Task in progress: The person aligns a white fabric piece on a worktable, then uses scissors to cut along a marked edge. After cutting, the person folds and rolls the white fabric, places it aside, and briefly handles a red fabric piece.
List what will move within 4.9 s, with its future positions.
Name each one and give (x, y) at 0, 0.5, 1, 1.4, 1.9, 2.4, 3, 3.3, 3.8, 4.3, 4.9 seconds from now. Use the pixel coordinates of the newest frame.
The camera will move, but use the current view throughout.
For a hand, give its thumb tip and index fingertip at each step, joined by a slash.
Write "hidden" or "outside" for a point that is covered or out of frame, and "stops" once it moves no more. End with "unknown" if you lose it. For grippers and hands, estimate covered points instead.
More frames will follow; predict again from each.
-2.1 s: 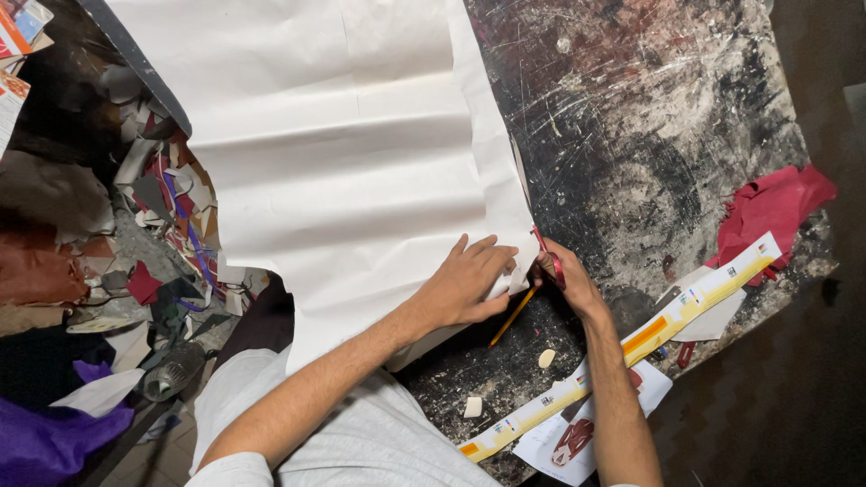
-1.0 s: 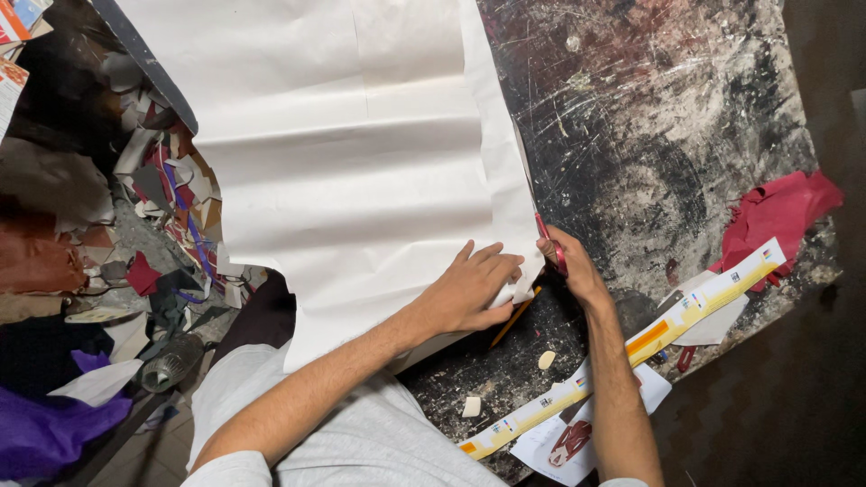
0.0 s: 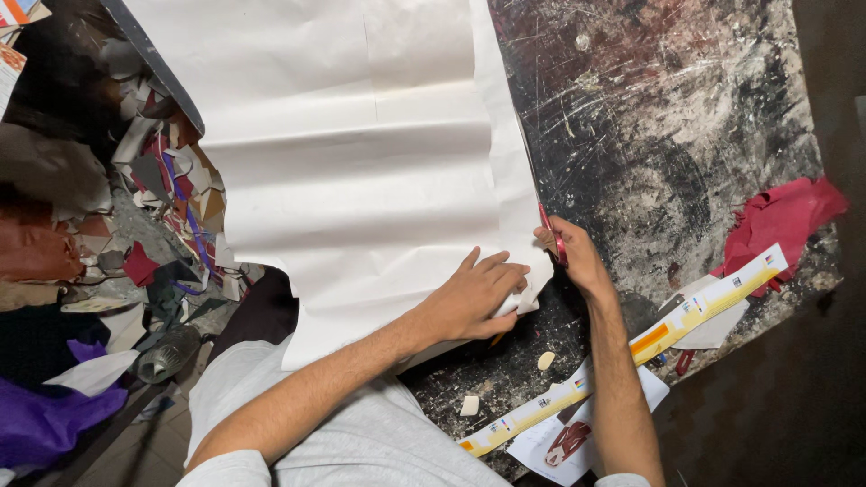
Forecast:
red-handled scissors: (544, 216) (543, 208) (542, 208) (540, 198) (539, 197) (540, 188) (549, 211) (548, 216) (546, 216) (546, 211) (549, 219)
left hand: (513, 318)/(521, 278) (513, 326)/(526, 284) (515, 328)/(526, 287) (514, 333)/(528, 288) (515, 340)/(525, 303) (515, 349)/(527, 314) (517, 351)/(526, 319) (517, 351)/(527, 320) (517, 348)/(527, 314) (519, 353)/(527, 322) (518, 353)/(527, 323)
right hand: (538, 230)/(535, 240) (541, 218)/(532, 224) (533, 220)/(533, 231) (532, 205)/(528, 216) (527, 207)/(530, 220) (530, 191)/(530, 209) (546, 219)/(534, 228) (543, 226)/(531, 228) (535, 228)/(530, 237) (535, 219)/(527, 221) (549, 229)/(535, 239)

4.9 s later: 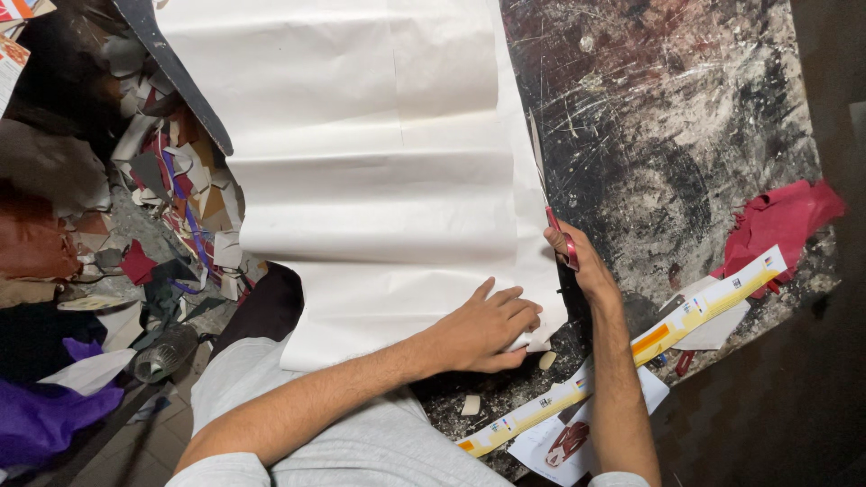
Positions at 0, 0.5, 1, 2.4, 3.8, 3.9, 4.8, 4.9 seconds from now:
red-handled scissors: (552, 219) (549, 220) (546, 212) (545, 201) (545, 202) (545, 199) (554, 217) (553, 218)
left hand: (521, 352)/(530, 323) (520, 352)/(529, 320) (520, 357)/(529, 327) (524, 364)/(532, 334) (526, 384)/(536, 352) (525, 387)/(537, 354) (527, 395)/(536, 363) (525, 397)/(535, 364)
right hand: (552, 229)/(538, 239) (541, 229)/(540, 248) (536, 216)/(534, 235) (532, 204)/(537, 227) (532, 205)/(533, 225) (531, 202)/(532, 224) (544, 225)/(539, 233) (541, 226)/(540, 231)

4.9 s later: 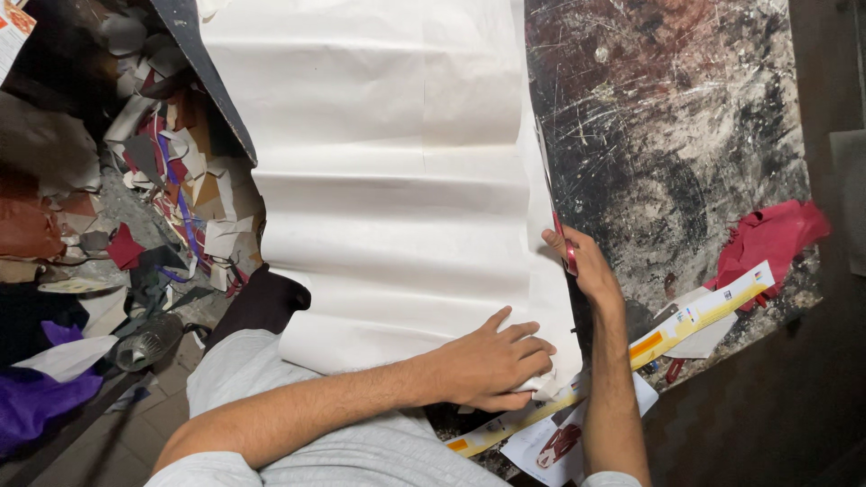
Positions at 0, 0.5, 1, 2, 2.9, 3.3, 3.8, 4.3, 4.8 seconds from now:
red-handled scissors: (558, 223) (553, 224) (548, 210) (549, 201) (557, 196) (564, 194) (560, 196) (557, 180) (561, 167)
left hand: (526, 397)/(536, 365) (524, 400)/(535, 369) (526, 405)/(537, 372) (525, 409)/(537, 377) (524, 421)/(538, 387) (524, 425)/(539, 396) (521, 431)/(536, 401) (521, 437)/(537, 406) (521, 441)/(538, 409)
right hand: (546, 231)/(542, 235) (536, 225)/(539, 249) (538, 214)/(538, 237) (533, 199)/(530, 219) (539, 179)/(531, 193) (547, 180)/(542, 207) (541, 179)/(536, 191) (539, 161)/(532, 189) (544, 148)/(533, 172)

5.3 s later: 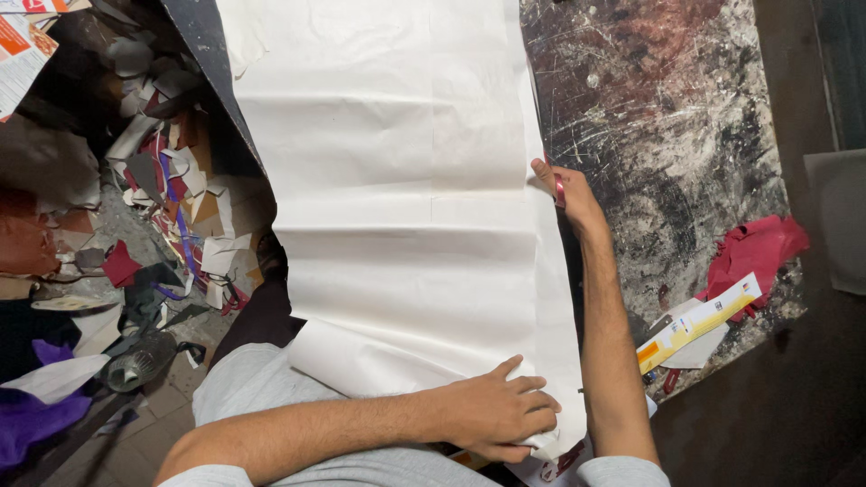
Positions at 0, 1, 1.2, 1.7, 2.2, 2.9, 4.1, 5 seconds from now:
long white fabric piece: (410, 211) (408, 215) (408, 219) (408, 219) (408, 219) (408, 221) (460, 191) (472, 182)
red-handled scissors: (556, 183) (550, 152) (550, 158) (551, 156) (550, 152) (548, 158) hidden (455, 293)
left hand: (525, 454)/(544, 423) (521, 468)/(538, 441) (517, 472)/(541, 443) (514, 476)/(543, 443) (515, 475)/(538, 448) (512, 469)/(535, 443) (311, 78)/(325, 83) (336, 36)/outside
right hand: (538, 164)/(532, 188) (551, 156)/(545, 183) (552, 168)/(560, 199) (544, 154)/(554, 189) (544, 152)/(551, 188) (552, 171)/(551, 205) (582, 474)/outside (433, 300)/(423, 312)

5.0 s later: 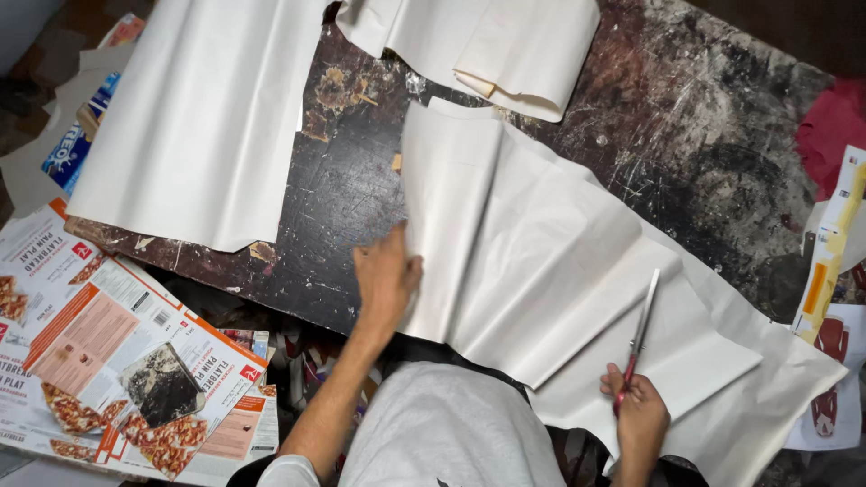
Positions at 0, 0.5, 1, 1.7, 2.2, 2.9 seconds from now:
long white fabric piece: (575, 277) (523, 268) (497, 251) (415, 223) (408, 232) (454, 235)
red-handled scissors: (632, 363) (654, 360) (621, 331) (729, 317) (714, 314) (714, 314)
left hand: (419, 262)/(403, 230) (330, 189)/(325, 178) (431, 280)/(444, 256) (223, 167)/(206, 163) unknown
right hand: (610, 369)/(609, 381) (632, 368)/(630, 380) (603, 343)/(605, 349) (696, 328)/(717, 345) (622, 353)/(671, 369) (618, 314)/(646, 307)

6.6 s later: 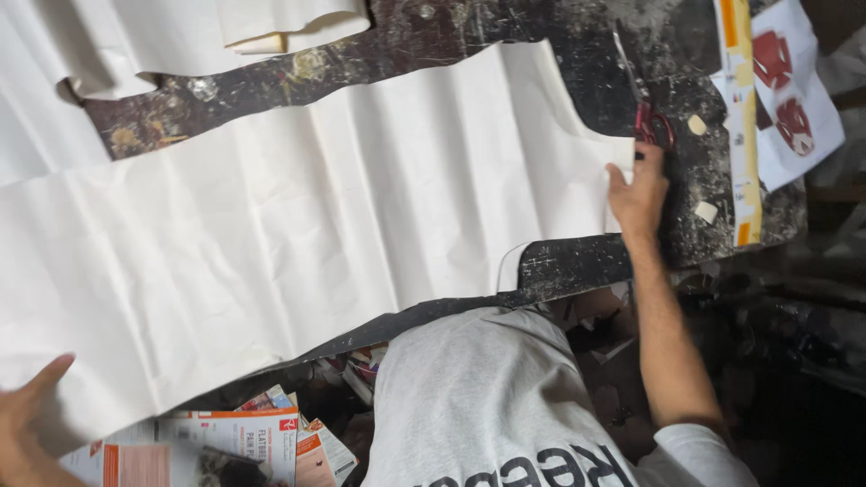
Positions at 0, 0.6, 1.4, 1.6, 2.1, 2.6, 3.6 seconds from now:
long white fabric piece: (304, 223) (359, 202) (406, 181) (411, 176) (258, 215) (256, 194) (277, 192)
left hand: (91, 343)/outside (124, 308)/(50, 320) (402, 188)/(387, 152) (403, 188)/(386, 152) (374, 218)/(352, 192) (365, 231)/(349, 212) (413, 317)/(416, 304)
right hand: (609, 166)/(634, 145) (672, 148)/(680, 110) (740, 133)/(725, 121) (709, 88)/(699, 69) outside (103, 306)/(66, 284) (186, 338)/(141, 308)

